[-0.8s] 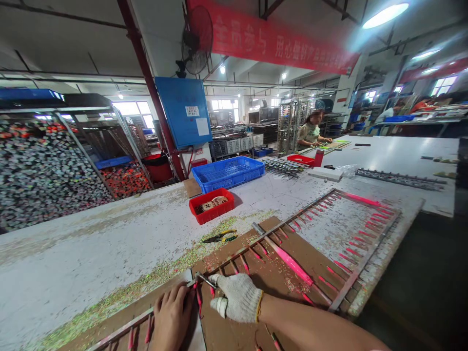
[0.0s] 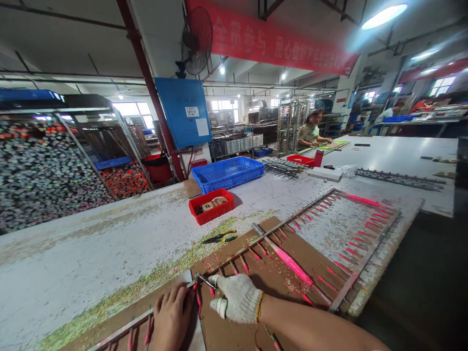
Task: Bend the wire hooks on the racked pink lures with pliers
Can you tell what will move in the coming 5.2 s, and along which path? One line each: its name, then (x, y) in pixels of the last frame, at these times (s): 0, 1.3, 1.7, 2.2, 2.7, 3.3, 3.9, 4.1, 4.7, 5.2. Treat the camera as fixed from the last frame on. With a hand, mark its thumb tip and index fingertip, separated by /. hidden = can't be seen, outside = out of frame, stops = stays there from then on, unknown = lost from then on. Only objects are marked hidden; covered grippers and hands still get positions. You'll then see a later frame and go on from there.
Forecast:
right hand: (213, 309)/(210, 285) (213, 308)/(210, 285) (213, 307)/(210, 285) (214, 307)/(210, 286) (213, 308)/(211, 288) (216, 304)/(211, 283) (219, 292)/(213, 283) stops

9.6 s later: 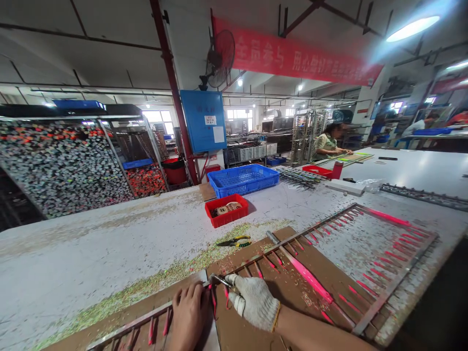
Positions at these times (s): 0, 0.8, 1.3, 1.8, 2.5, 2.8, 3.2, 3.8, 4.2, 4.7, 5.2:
small metal hammer: (222, 281) (224, 275) (226, 273) (232, 274) (234, 276) (233, 283) (232, 273) (230, 275) (232, 272) (232, 282) (225, 287)
left hand: (204, 290)/(205, 292) (204, 289)/(205, 291) (204, 289)/(206, 291) (209, 291)/(209, 294) (216, 294)/(215, 296) stops
right hand: (230, 291)/(225, 288) (236, 287)/(226, 277) (236, 285)/(228, 273) (241, 285)/(233, 273) (245, 291)/(239, 274) (244, 292)/(237, 278) (244, 293)/(236, 278) (244, 290)/(235, 276) (244, 290)/(236, 276) (244, 287)/(235, 274) (242, 293)/(232, 282)

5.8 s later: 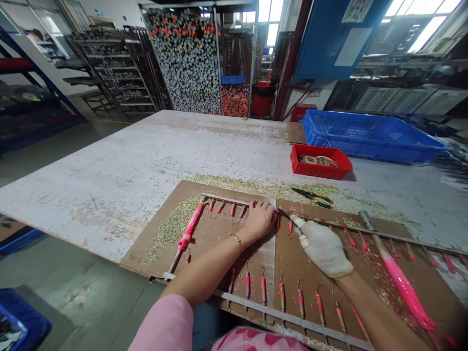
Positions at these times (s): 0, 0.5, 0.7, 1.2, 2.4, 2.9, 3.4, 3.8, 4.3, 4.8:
small metal hammer: (287, 216) (303, 207) (295, 220) (293, 214) (300, 212) (306, 213) (296, 219) (311, 205) (305, 217) (296, 217)
right hand: (303, 229)/(296, 216) (311, 228)/(308, 212) (308, 231)/(300, 216) (307, 230)/(301, 216) (311, 230)/(304, 216) (312, 229)/(310, 214) (306, 228)/(302, 217) (314, 226)/(313, 212) (314, 231)/(309, 217) (310, 233)/(302, 221)

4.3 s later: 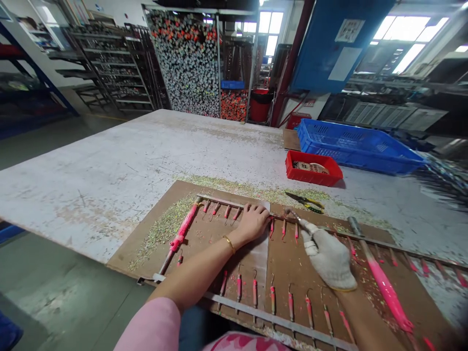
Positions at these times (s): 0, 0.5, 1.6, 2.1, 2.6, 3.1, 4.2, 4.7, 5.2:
small metal hammer: (297, 218) (289, 218) (292, 215) (300, 212) (294, 214) (304, 211) (292, 221) (288, 217) (293, 212)

